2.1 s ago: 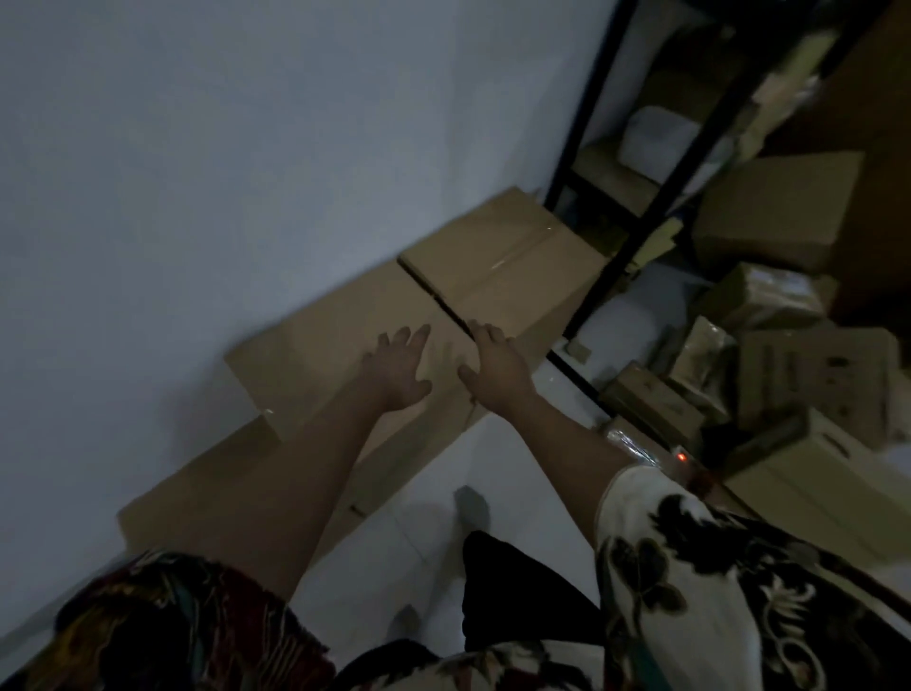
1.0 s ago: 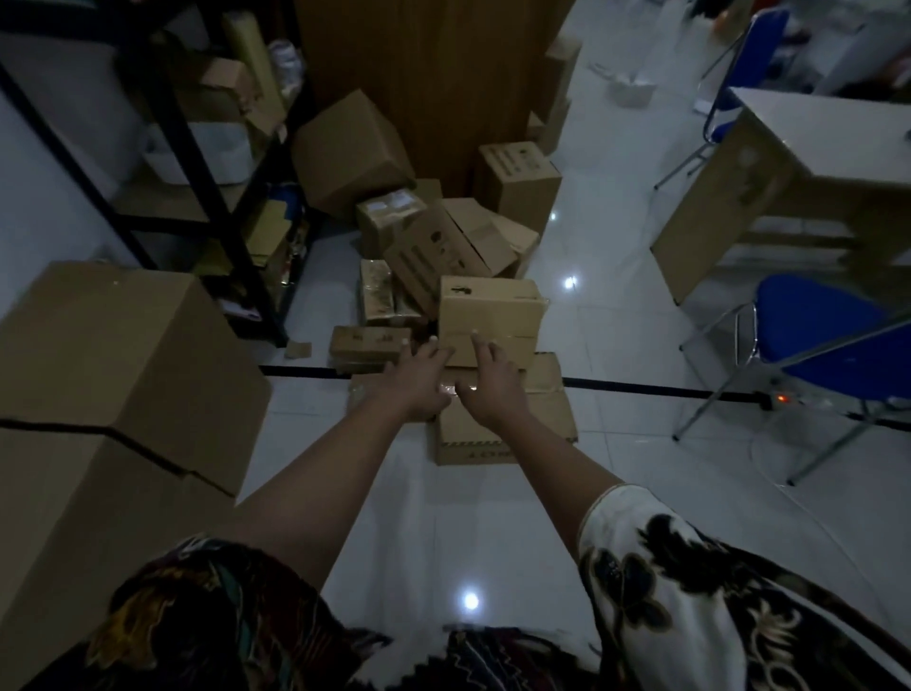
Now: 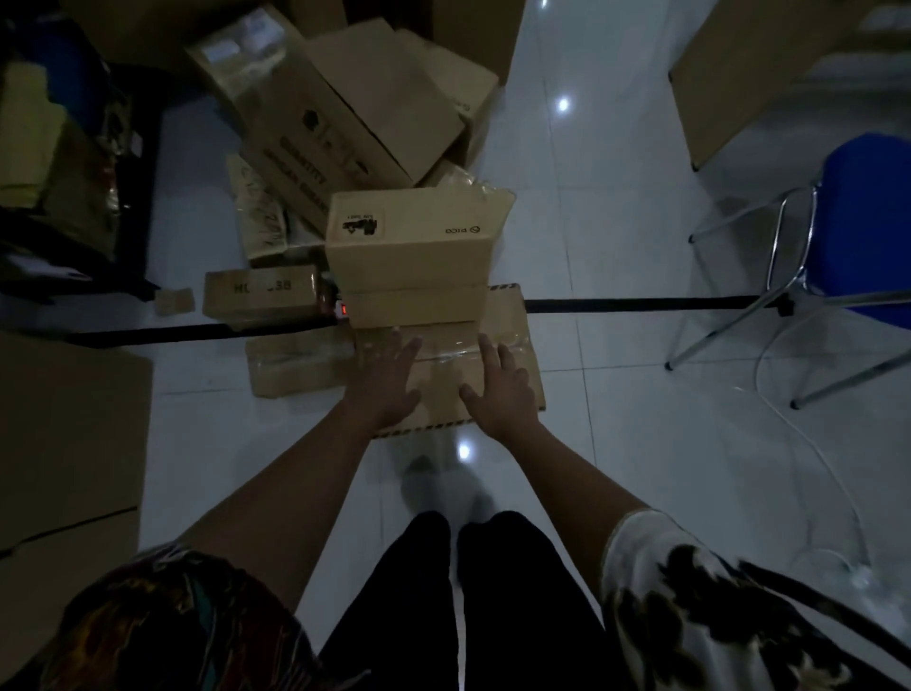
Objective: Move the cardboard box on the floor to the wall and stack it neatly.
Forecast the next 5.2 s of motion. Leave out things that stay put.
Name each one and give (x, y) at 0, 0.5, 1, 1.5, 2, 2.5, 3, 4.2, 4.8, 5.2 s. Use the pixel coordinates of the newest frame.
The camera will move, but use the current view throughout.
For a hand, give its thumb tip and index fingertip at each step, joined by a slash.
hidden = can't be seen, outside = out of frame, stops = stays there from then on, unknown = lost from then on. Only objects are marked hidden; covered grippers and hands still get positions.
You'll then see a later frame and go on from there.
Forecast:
cardboard box with striped edges, marked ROBOT: (444, 363) (444, 363) (444, 363) (450, 361) (448, 366) (449, 397) (436, 387) outside outside outside
left hand: (418, 391)/(413, 335) (434, 381)/(420, 340) (421, 372)/(403, 343) (418, 366)/(390, 339) (418, 373)/(388, 346) (413, 395)/(377, 372) (389, 404)/(329, 358) outside unknown
right hand: (462, 383)/(485, 330) (479, 379)/(491, 340) (491, 373)/(498, 336) (489, 370)/(499, 335) (489, 376)/(500, 338) (496, 397)/(508, 361) (500, 389)/(509, 335) outside outside outside

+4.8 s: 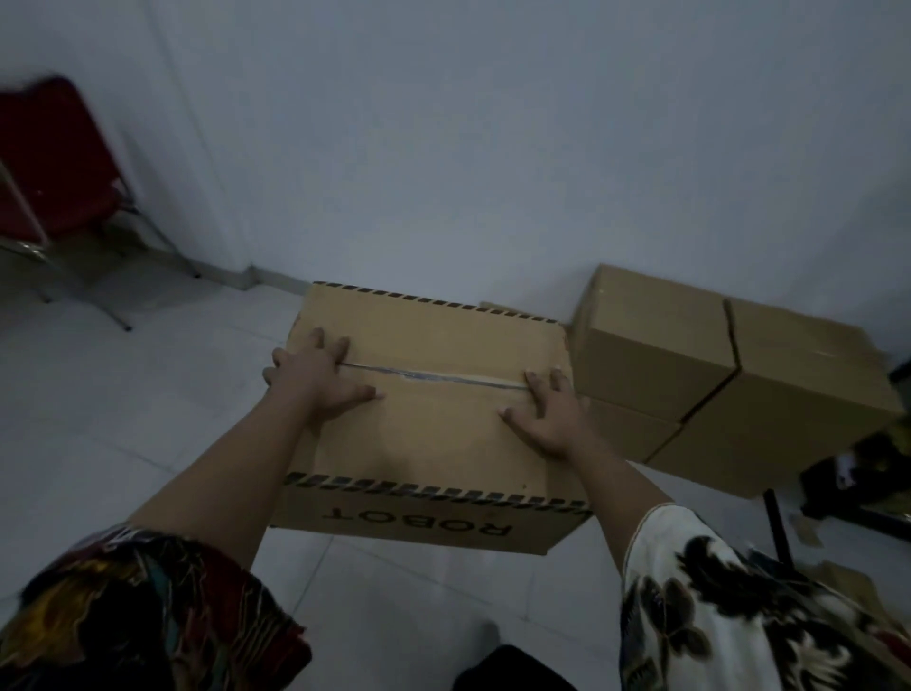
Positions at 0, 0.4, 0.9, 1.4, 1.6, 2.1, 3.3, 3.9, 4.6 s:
cardboard box with striped edges, marked ROBOT: (431, 406) (381, 341) (354, 290) (359, 268) (374, 272) (388, 289) (399, 326) (398, 329) (408, 328)
left hand: (382, 391)/(345, 337) (336, 327)/(301, 293) (318, 275)/(294, 258) (325, 270)/(322, 243) (342, 276)/(340, 251) (361, 298)/(360, 275) (371, 337)/(373, 313) (369, 340)/(370, 314) (374, 341)/(380, 313)
right hand: (501, 407)/(528, 373) (436, 334)/(459, 312) (400, 289)/(422, 275) (396, 284)/(421, 274) (406, 292)/(429, 281) (413, 306)/(434, 295) (421, 348)/(436, 330) (387, 354)/(402, 336) (397, 366)/(411, 339)

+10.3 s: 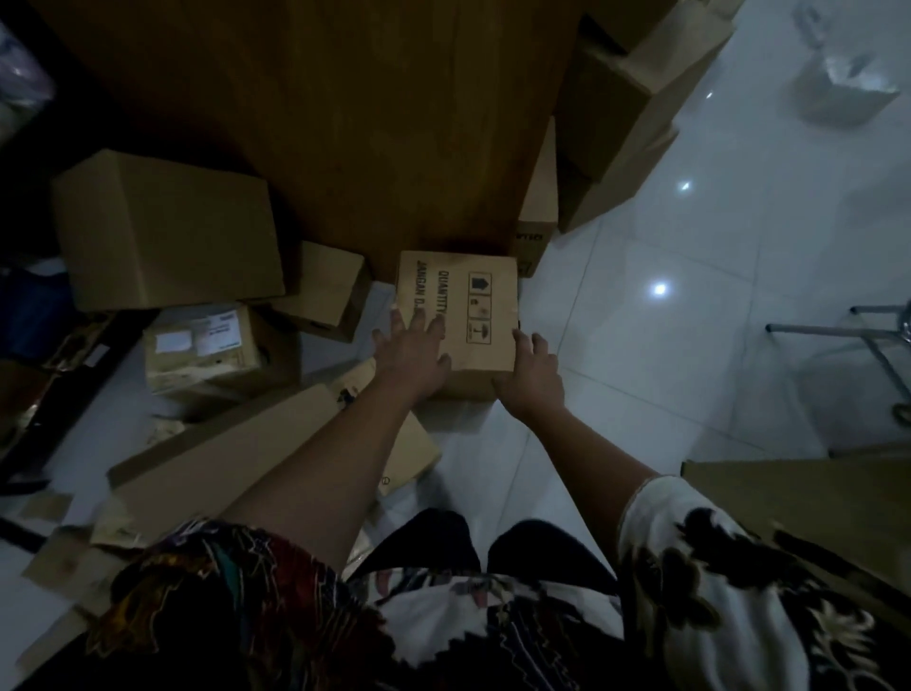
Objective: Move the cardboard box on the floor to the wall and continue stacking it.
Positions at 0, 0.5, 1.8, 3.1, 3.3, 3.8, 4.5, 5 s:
cardboard box marked QUANTITY: 100: (457, 316) (457, 316) (409, 295) (397, 293) (397, 291) (397, 298) (324, 241) (101, 424)
left hand: (448, 353)/(439, 311) (489, 317)/(487, 289) (460, 302)/(456, 266) (385, 281)/(375, 260) (380, 284)/(369, 260) (372, 282)/(359, 259) (304, 222)/(232, 196) (12, 560)/outside
right hand: (495, 373)/(518, 327) (504, 329)/(523, 299) (458, 281)/(462, 258) (449, 299)/(472, 287) (442, 298)/(464, 282) (437, 295)/(458, 275) (403, 212)/(399, 173) (154, 340)/(95, 260)

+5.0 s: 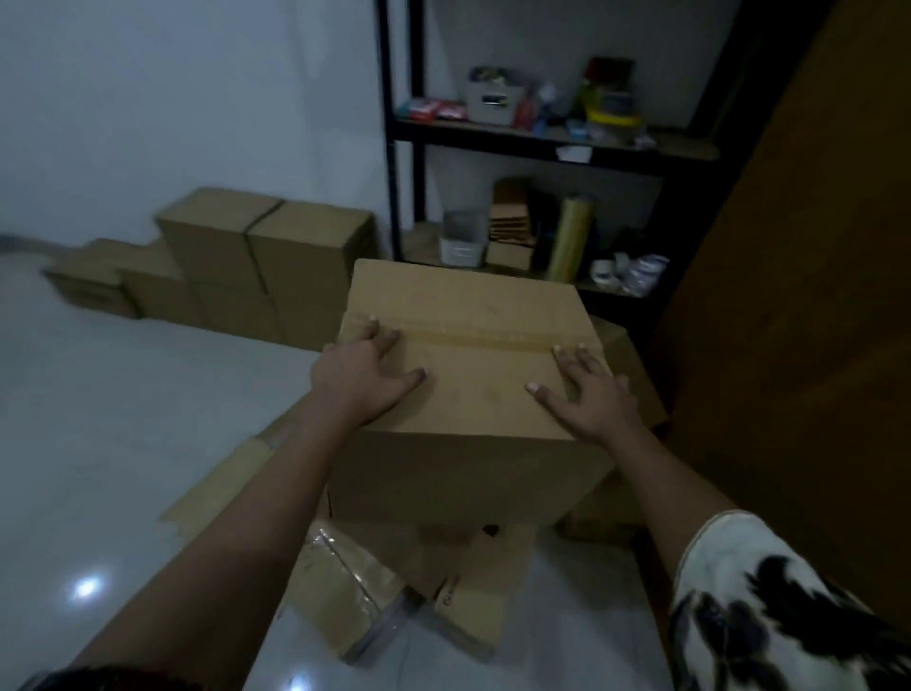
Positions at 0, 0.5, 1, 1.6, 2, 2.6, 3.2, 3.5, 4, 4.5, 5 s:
cardboard box marked QUANTITY: 100: (470, 378) (162, 345) outside outside outside outside outside outside (34, 142) (90, 157) (119, 182)
left hand: (429, 365)/(398, 323) (42, 334)/(8, 298) outside outside outside outside outside outside outside (42, 136)/(51, 133) (74, 162)/(90, 165)
right hand: (532, 380)/(558, 345) (195, 329)/(243, 288) outside/(45, 261) outside outside outside outside/(2, 117) outside/(18, 119) (21, 123)/(66, 128) (82, 151)/(111, 147) (114, 176)/(142, 173)

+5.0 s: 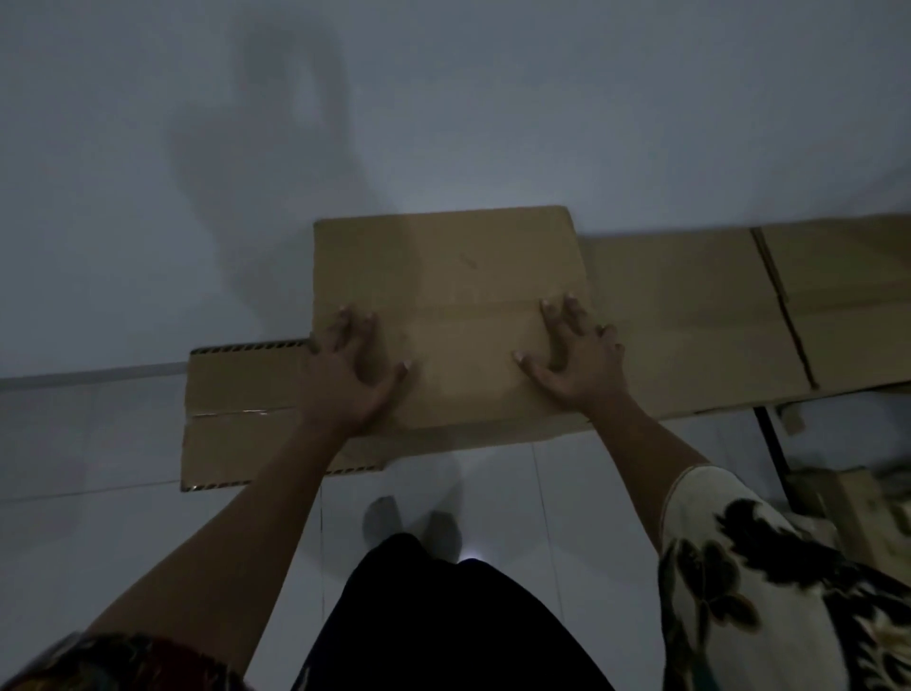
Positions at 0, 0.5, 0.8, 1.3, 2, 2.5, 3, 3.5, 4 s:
cardboard box marked QUANTITY: 100: (450, 325) (449, 334) (453, 338) (457, 339) (460, 342) (457, 338) (457, 338) (457, 338) hidden
left hand: (407, 361)/(370, 314) (417, 387)/(384, 332) (423, 409)/(390, 341) (424, 436)/(397, 345) (435, 422)/(411, 347) (590, 375)/(587, 303) (838, 500)/(839, 404) outside outside
right hand: (517, 354)/(547, 301) (511, 374)/(534, 321) (502, 393)/(528, 333) (497, 441)/(468, 363) (497, 424)/(496, 359) (623, 371)/(662, 326) (905, 530)/outside outside outside

